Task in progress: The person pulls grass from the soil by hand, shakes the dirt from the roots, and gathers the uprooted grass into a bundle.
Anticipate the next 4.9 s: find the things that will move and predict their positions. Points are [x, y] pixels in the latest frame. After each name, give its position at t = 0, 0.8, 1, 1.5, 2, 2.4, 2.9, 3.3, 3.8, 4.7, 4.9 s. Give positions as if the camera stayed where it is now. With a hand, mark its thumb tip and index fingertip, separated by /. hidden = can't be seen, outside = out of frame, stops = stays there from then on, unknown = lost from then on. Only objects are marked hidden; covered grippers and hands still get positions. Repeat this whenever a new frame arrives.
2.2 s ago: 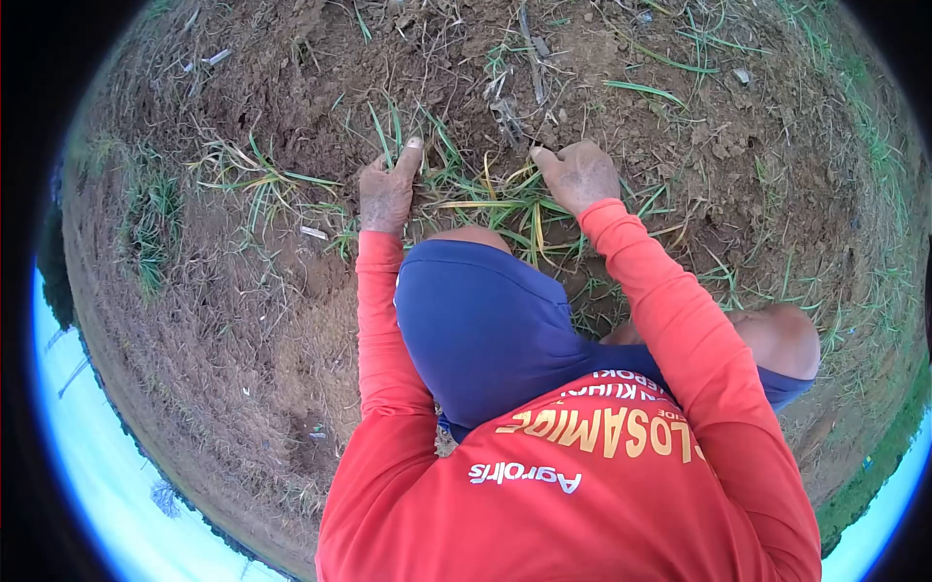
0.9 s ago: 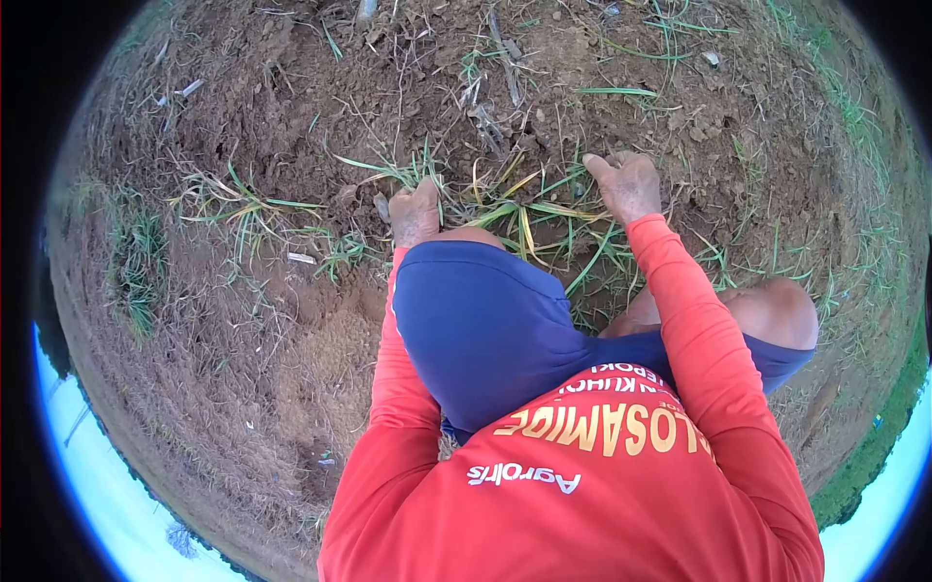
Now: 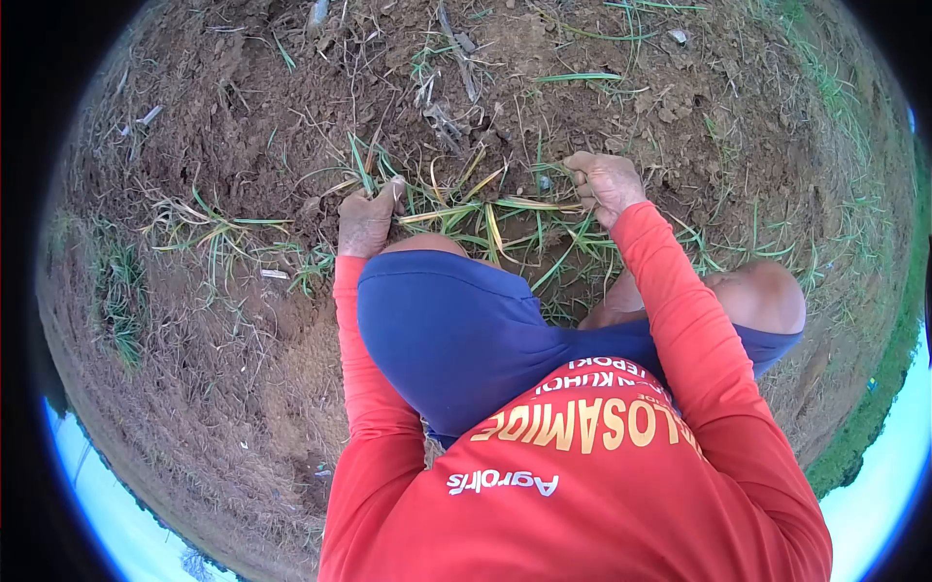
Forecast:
bundle of uprooted grass: [371, 182] [399, 58] [409, 29] [516, 3] outside [630, 42] [607, 12] [632, 21] [659, 38] outside outside
left hand: [399, 182]/[400, 202] [439, 41]/[434, 60] [456, 19]/[449, 38] outside [631, 4]/[596, 0] [664, 25]/[640, 34] outside outside/[626, 0] [698, 46]/[658, 33] outside outside
right hand: [569, 163]/[574, 169] [624, 153]/[623, 172] [614, 156]/[617, 161] [638, 170]/[648, 173] [708, 125]/[698, 127] [695, 85]/[673, 72] [705, 125]/[713, 126] [712, 122]/[713, 124] [763, 133]/[755, 135] [824, 98]/[821, 83] [815, 93]/[811, 85]

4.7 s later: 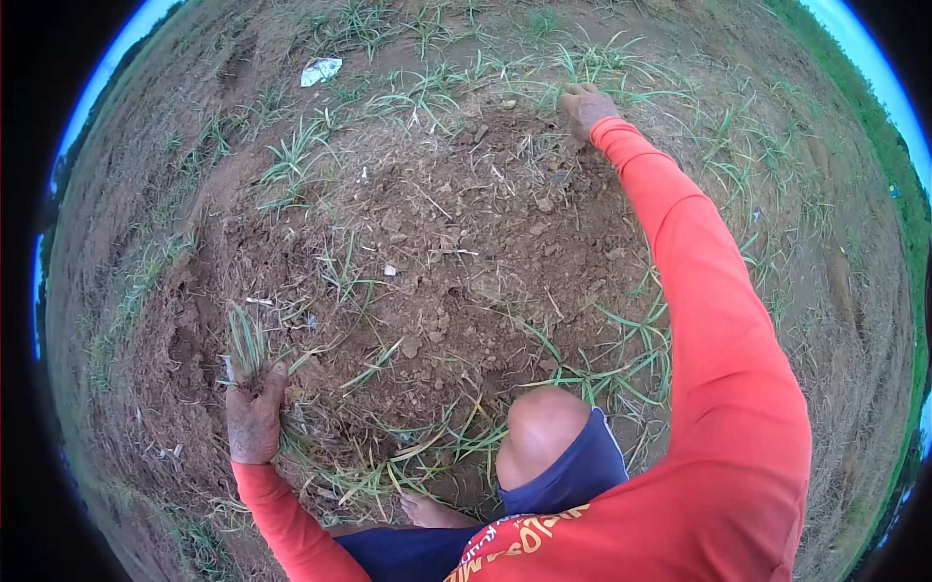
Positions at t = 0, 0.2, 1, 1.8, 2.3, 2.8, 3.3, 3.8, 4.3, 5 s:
bundle of uprooted grass: [256, 371] [250, 377] [262, 350] [271, 355] [282, 347] [303, 368] [375, 362] [467, 345] [321, 385] [311, 392]
small grass tuft: [561, 99] [561, 99] [590, 91] [595, 95] [612, 97] [603, 110] [581, 167] [499, 321] hidden hidden
long-bladed grass tuft: hidden hidden hidden hidden hidden hidden hidden [749, 270] [749, 270] [735, 257]
left hand: [279, 369]/[276, 364] [272, 376]/[267, 369] [286, 364]/[277, 349] [292, 370]/[277, 347] [305, 357]/[297, 342] [329, 370]/[328, 370] [395, 345]/[397, 348] [463, 309]/[469, 313] [307, 327]/[312, 341] [291, 339]/[295, 349]
right hand: [575, 112]/[562, 99] [574, 113]/[567, 107] [584, 114]/[587, 109] [595, 121]/[595, 120] [633, 93]/[643, 100] [619, 115]/[622, 110] [601, 185]/[596, 180] [513, 353]/[500, 328] [726, 263]/[729, 249] [727, 258]/[733, 261]

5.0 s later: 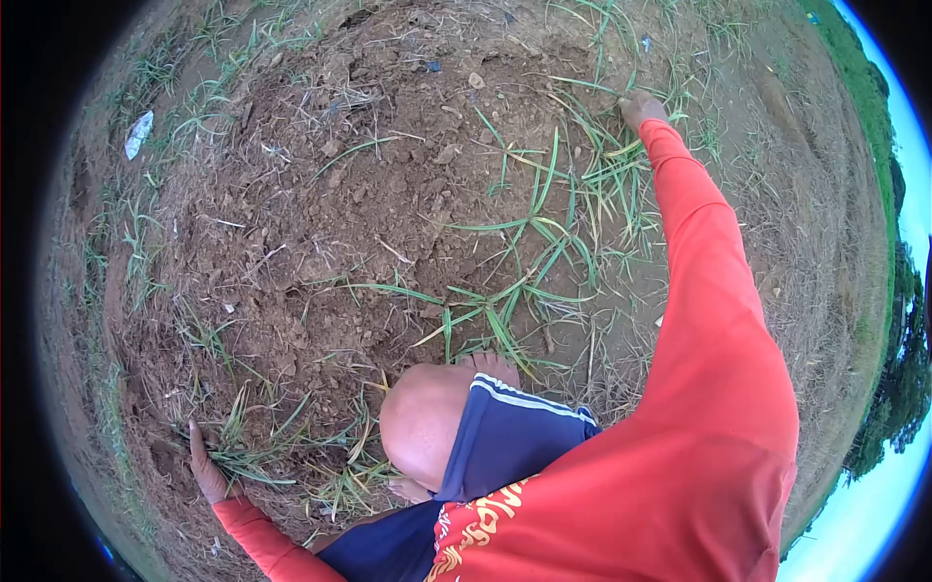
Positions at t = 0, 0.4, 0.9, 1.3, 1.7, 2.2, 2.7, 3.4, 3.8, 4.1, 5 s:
bundle of uprooted grass: [233, 458] [238, 437] [234, 460] [231, 474] [233, 456] [264, 417] [365, 334] [239, 429] [239, 430] [238, 439] [240, 445]
long-bladed grass tuft: [619, 96] [637, 89] [618, 92] [612, 85] [666, 99] [661, 99] [357, 301] hidden hidden hidden hidden
left hand: [193, 425]/[201, 430] [193, 395]/[202, 396] [192, 424]/[201, 428] [190, 436]/[201, 447] [189, 415]/[199, 422] [225, 364]/[235, 373] [341, 276]/[352, 275] [198, 401]/[208, 406] [197, 402]/[206, 404] [198, 415]/[205, 410] [196, 415]/[207, 414]
right hand: [621, 100]/[631, 101] [622, 97]/[625, 99] [624, 104]/[625, 109] [635, 100]/[636, 103] [686, 70]/[687, 70] [641, 77]/[636, 74] [376, 317]/[362, 295] [601, 160]/[608, 156] [599, 158]/[606, 156] [603, 157]/[607, 159] [611, 134]/[618, 136]

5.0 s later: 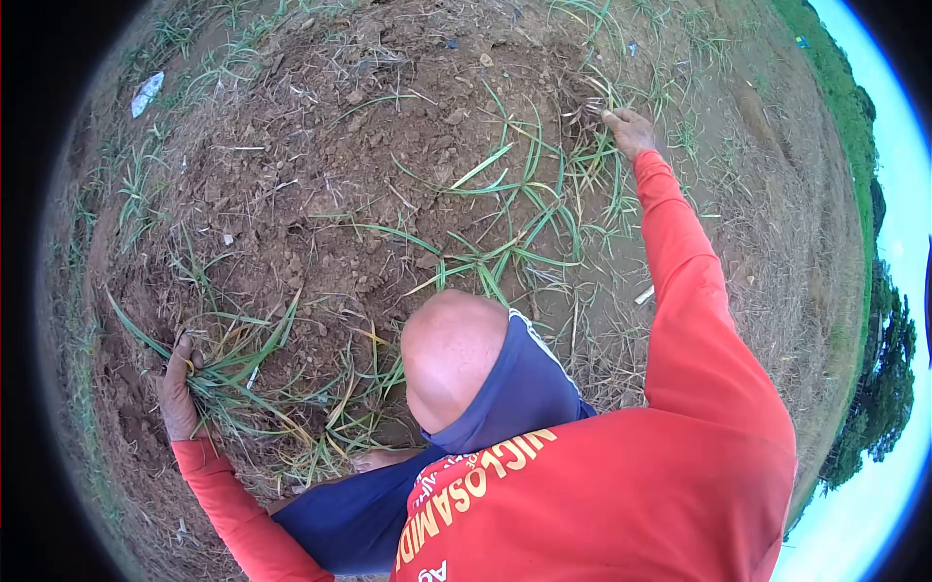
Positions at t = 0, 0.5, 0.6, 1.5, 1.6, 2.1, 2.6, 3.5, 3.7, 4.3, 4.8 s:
bundle of uprooted grass: [218, 378] [216, 376] [215, 368] [213, 410] [216, 404] [216, 381] [222, 369] [329, 272] [321, 277] [222, 387] [227, 379]
grass tuft with yellow blades: [594, 128] [580, 150] [583, 151] [583, 155] [580, 150] [574, 158] [612, 144] [329, 225] hidden hidden hidden
left hand: [177, 337]/[188, 340] [181, 341]/[188, 336] [181, 337]/[188, 337] [176, 380]/[185, 380] [176, 373]/[185, 374] [178, 342]/[188, 341] [188, 326]/[196, 322] [326, 222]/[337, 222] [282, 245]/[294, 243] [182, 349]/[192, 353] [189, 341]/[196, 344]
right hand: [599, 115]/[604, 119] [563, 162]/[583, 157] [572, 166]/[587, 161] [583, 170]/[590, 171] [576, 164]/[584, 163] [573, 167]/[582, 167] [613, 133]/[627, 134] [349, 273]/[334, 240] [410, 215]/[398, 186] [510, 120]/[510, 116] [563, 87]/[561, 83]

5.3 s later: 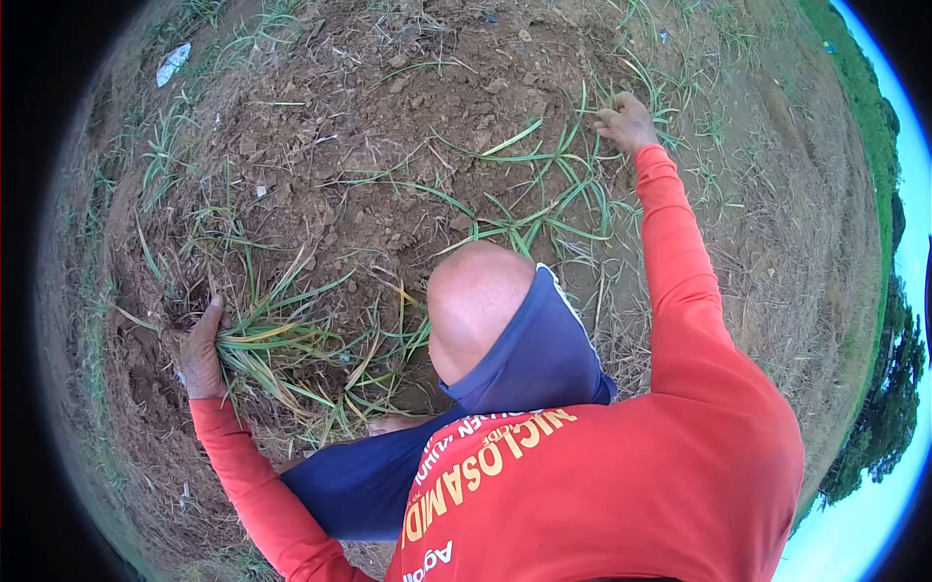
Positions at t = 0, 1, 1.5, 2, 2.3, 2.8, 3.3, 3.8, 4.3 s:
bundle of uprooted grass: [248, 339] [237, 337] [234, 350] [235, 336] [235, 344] [252, 335] [255, 328] [300, 280] [195, 332]
thin grass tuft: hidden [564, 156] [563, 156] [571, 155] [566, 155] [641, 114] [563, 103] [299, 183] hidden
left hand: [213, 300]/[220, 310] [210, 302]/[203, 281] [208, 317]/[212, 311] [215, 299]/[212, 286] [218, 309]/[210, 289] [222, 292]/[229, 307] [230, 284]/[236, 299] [319, 257]/[303, 212] [194, 298]/[175, 276]
right hand: [598, 118]/[601, 111] [557, 158]/[565, 158] [560, 156]/[567, 161] [576, 158]/[578, 160] [577, 158]/[581, 159] [644, 92]/[647, 97] [596, 92]/[592, 92] [291, 240]/[274, 233] outside

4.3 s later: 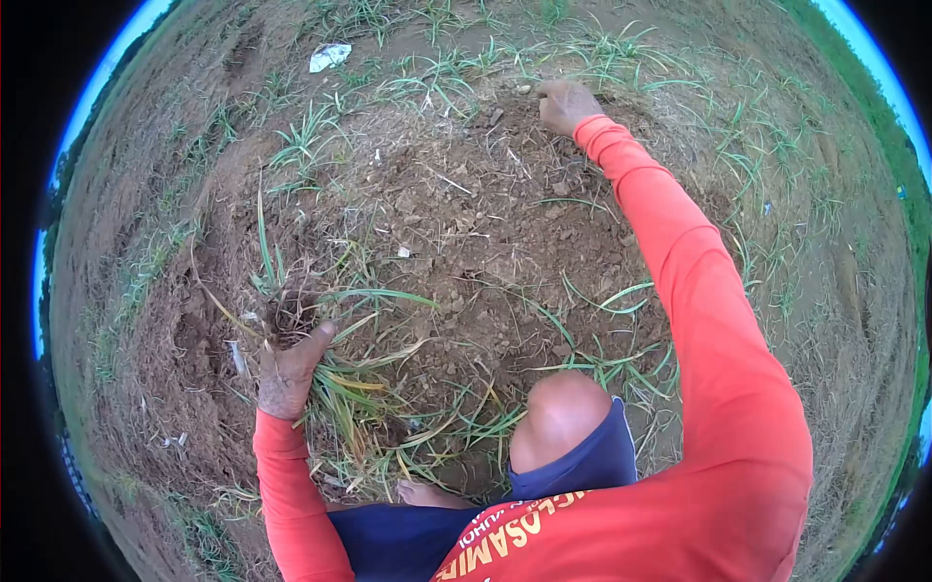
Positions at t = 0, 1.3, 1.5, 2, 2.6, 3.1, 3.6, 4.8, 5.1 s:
bundle of uprooted grass: [317, 361] [298, 388] [302, 372] [355, 350] [283, 409] [282, 417] [283, 402] [273, 354] [228, 396]
left hand: [331, 334]/[311, 298] [304, 370]/[282, 339] [312, 355]/[289, 321] [367, 337]/[350, 302] [289, 398]/[258, 368] [289, 405]/[255, 377] [291, 397]/[263, 362] [253, 330]/[260, 331] [213, 376]/[220, 378]
right hand: [543, 102]/[540, 97] [571, 61]/[574, 59] [545, 55]/[557, 55] [373, 291]/[368, 287] [515, 78]/[517, 76] [528, 64]/[534, 61] [542, 78]/[553, 75] [331, 326]/[321, 313] [373, 264]/[356, 248]

